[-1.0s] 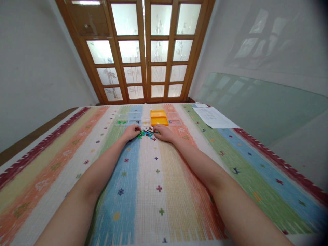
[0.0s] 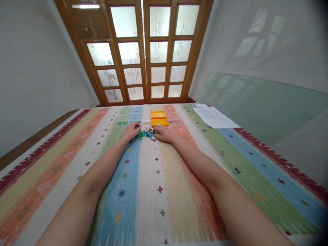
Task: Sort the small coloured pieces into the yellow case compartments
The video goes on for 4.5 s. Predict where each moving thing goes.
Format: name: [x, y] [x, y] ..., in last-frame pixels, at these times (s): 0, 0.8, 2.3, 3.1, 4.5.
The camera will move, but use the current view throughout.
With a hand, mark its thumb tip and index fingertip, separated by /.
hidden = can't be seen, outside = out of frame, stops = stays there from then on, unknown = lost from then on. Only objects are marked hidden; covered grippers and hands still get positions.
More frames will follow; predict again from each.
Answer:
left hand: [140, 128]/[141, 129] [143, 123]/[144, 123] [144, 131]/[146, 132] stops
right hand: [155, 135]/[153, 134] [155, 135]/[152, 134] [154, 129]/[152, 129] [152, 127]/[150, 127] [152, 130]/[151, 131]

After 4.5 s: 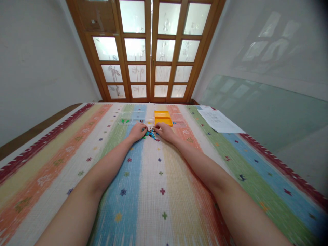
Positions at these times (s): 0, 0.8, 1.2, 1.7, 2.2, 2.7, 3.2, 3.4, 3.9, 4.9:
left hand: [147, 129]/[148, 131] [147, 129]/[148, 131] [147, 130]/[148, 131] [148, 130]/[149, 131] [148, 130]/[149, 131] [149, 131]/[150, 132] [151, 132]/[153, 132] [159, 138]/[163, 134] [157, 136]/[159, 138] [155, 133]/[156, 134]
right hand: [156, 130]/[155, 130] [154, 127]/[151, 122] [158, 127]/[156, 128] [156, 134]/[154, 133] [155, 133]/[154, 133] [159, 128]/[159, 128] [160, 125]/[159, 126] [162, 123]/[161, 123] [161, 120]/[160, 124] [166, 126]/[165, 130]

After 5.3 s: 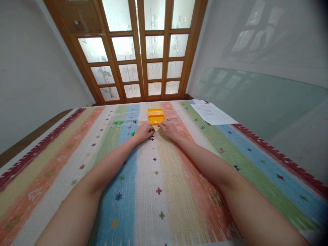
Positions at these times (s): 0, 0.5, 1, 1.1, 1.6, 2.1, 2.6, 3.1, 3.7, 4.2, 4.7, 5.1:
left hand: [153, 132]/[154, 133] [156, 129]/[157, 131] [156, 131]/[157, 132] [156, 130]/[157, 131] [144, 122]/[144, 121] [143, 123]/[144, 122] [153, 131]/[153, 132] [150, 127]/[150, 127] [142, 122]/[142, 122] [142, 126]/[141, 126] stops
right hand: [160, 125]/[159, 128] [162, 124]/[162, 129] [161, 125]/[162, 129] [161, 124]/[162, 129] [160, 125]/[159, 129] [160, 125]/[159, 130] [159, 125]/[159, 130] [159, 125]/[159, 130] [156, 129]/[156, 132] [152, 134]/[151, 135] stops

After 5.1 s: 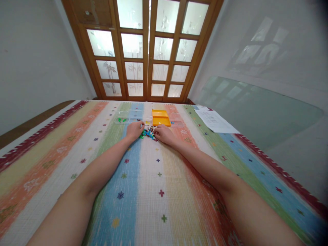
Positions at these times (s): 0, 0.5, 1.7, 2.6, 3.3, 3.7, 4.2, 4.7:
left hand: [144, 126]/[143, 126] [143, 125]/[143, 126] [145, 127]/[145, 128] [140, 126]/[141, 126] [141, 126]/[142, 126] [149, 130]/[149, 129] [154, 139]/[154, 130] [148, 134]/[150, 130]
right hand: [155, 134]/[155, 135] [152, 124]/[151, 123] [155, 132]/[156, 133] [153, 126]/[153, 126] [149, 121]/[151, 122] [154, 124]/[154, 125] [159, 131]/[156, 131] [153, 135]/[149, 131]

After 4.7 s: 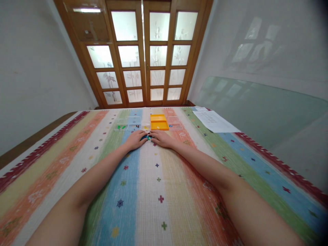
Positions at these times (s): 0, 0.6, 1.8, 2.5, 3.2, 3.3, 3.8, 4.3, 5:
left hand: [147, 139]/[149, 135] [143, 139]/[144, 134] [133, 137]/[138, 135] [134, 138]/[135, 139] [123, 130]/[124, 129] [122, 130]/[123, 129] [122, 130]/[121, 123] [127, 132]/[129, 129] [135, 138]/[137, 137]
right hand: [151, 140]/[148, 137] [149, 139]/[148, 138] [152, 139]/[149, 136] [161, 130]/[161, 133] [162, 137]/[161, 137] [162, 137]/[161, 137] [162, 136]/[161, 136] [165, 128]/[163, 128] [164, 128]/[160, 124]

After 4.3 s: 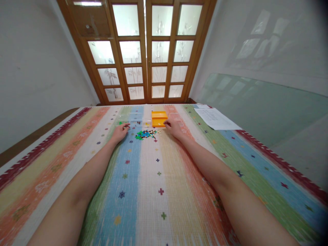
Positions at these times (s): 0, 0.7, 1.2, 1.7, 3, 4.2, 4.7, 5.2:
left hand: [129, 128]/[130, 125] [136, 134]/[139, 133] [137, 135]/[137, 135] [131, 129]/[131, 129] [127, 127]/[130, 124] [141, 133]/[144, 133] [153, 143]/[158, 141] [152, 141]/[157, 138]
right hand: [166, 125]/[164, 125] [165, 125]/[162, 121] [161, 128]/[158, 127] [159, 129]/[157, 129] [160, 129]/[160, 131] stops

